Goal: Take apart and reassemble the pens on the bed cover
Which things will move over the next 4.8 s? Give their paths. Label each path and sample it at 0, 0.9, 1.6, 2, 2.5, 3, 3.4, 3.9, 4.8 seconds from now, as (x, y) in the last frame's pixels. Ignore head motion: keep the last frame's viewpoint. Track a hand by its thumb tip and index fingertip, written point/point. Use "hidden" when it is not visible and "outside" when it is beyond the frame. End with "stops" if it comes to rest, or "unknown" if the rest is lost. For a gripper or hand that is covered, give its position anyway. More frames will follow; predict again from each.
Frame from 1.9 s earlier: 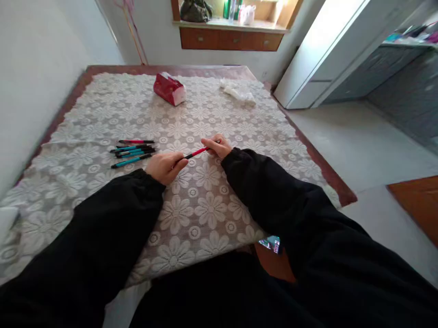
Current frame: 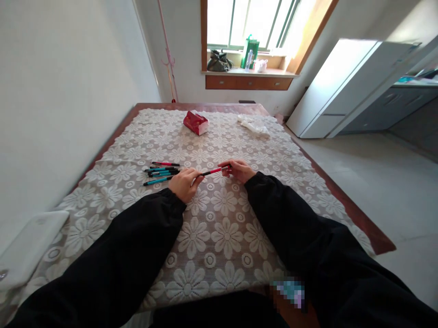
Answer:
red pen with black grip: (214, 170) (248, 152) (250, 153) stops
teal pen: (157, 181) (157, 181) (185, 175) (203, 171) (208, 179) stops
left hand: (202, 177)/(202, 177) (185, 180)/(190, 175) (171, 180)/(170, 179) (198, 168)/(194, 167) (199, 180)/(199, 182) (199, 180)/(196, 188) (203, 182)/(203, 184) stops
right hand: (230, 163)/(219, 167) (251, 155)/(251, 154) (243, 141)/(241, 142) (206, 184)/(204, 169) (215, 181)/(216, 182) (213, 182)/(216, 184) (213, 184)/(218, 185) (211, 182)/(216, 183) (211, 182)/(207, 180)

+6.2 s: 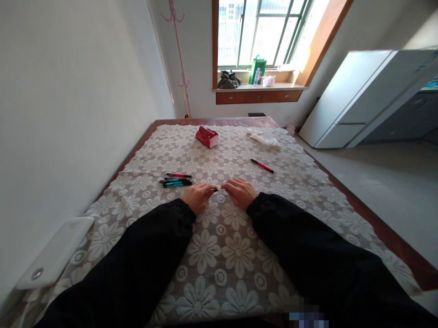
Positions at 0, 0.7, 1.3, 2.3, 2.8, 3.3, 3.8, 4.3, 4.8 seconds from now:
left hand: (212, 191)/(217, 190) (207, 191)/(215, 187) (211, 192)/(216, 190) (206, 187)/(209, 185) (207, 189)/(209, 186) (210, 191)/(212, 187) (206, 190)/(211, 189) (212, 195)/(212, 195) (217, 200)/(215, 197)
right hand: (227, 189)/(222, 189) (235, 188)/(221, 178) (225, 190)/(221, 190) (229, 188)/(223, 189) (231, 188)/(227, 189) (234, 189)/(227, 186) (230, 190)/(219, 191) (232, 185)/(224, 185) (222, 199)/(219, 199)

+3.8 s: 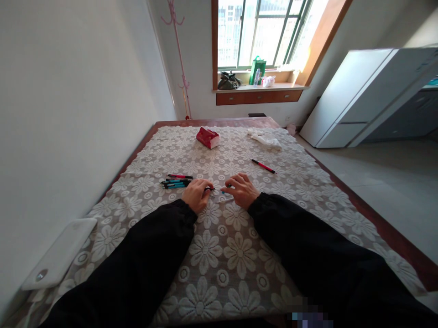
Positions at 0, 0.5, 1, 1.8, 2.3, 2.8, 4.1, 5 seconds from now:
left hand: (207, 191)/(213, 189) (214, 196)/(213, 196) (218, 200)/(217, 197) (216, 201)/(216, 196) (216, 200)/(215, 197) (214, 197)/(213, 197) (215, 199)/(213, 195) (208, 190)/(213, 189)
right hand: (231, 191)/(221, 192) (233, 186)/(225, 185) (224, 199)/(220, 200) (227, 195)/(224, 197) (228, 195)/(222, 195) (233, 188)/(226, 186) (228, 194)/(225, 195) (229, 189)/(226, 189)

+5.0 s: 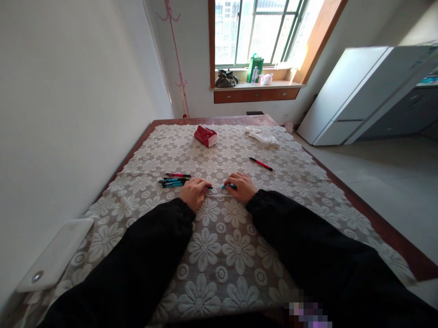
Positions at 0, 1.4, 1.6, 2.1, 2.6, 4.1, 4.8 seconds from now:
right hand: (226, 188)/(224, 187) (227, 183)/(223, 182) (231, 179)/(226, 181) (230, 186)/(223, 186) (230, 184)/(224, 182) (226, 196)/(225, 197) (228, 196)/(227, 197)

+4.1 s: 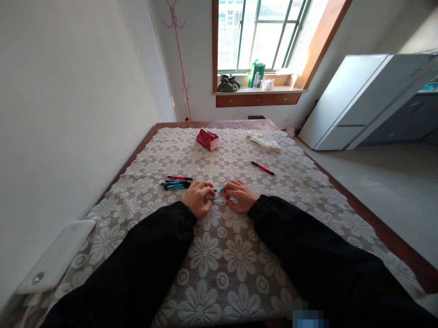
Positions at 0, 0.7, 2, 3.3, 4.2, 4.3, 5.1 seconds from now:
left hand: (208, 199)/(214, 197) (209, 200)/(211, 199) (215, 196)/(215, 194) (209, 193)/(213, 191) (206, 190)/(214, 183) (206, 190)/(214, 184) (207, 193)/(211, 191)
right hand: (228, 200)/(227, 201) (230, 200)/(228, 200) (225, 193)/(224, 194) (229, 190)/(228, 191) (231, 196)/(228, 195) (229, 196)/(228, 197) (225, 195)/(226, 193)

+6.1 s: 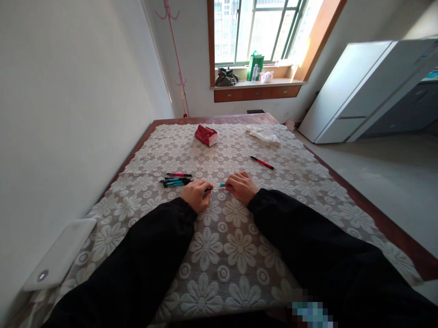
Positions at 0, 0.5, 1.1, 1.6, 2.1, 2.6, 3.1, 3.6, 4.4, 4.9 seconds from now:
left hand: (209, 192)/(213, 190) (210, 193)/(221, 188) (209, 193)/(225, 187) (209, 194)/(226, 186) (206, 195)/(225, 186) (207, 194)/(225, 186) (207, 194)/(225, 187) (204, 191)/(221, 184) stops

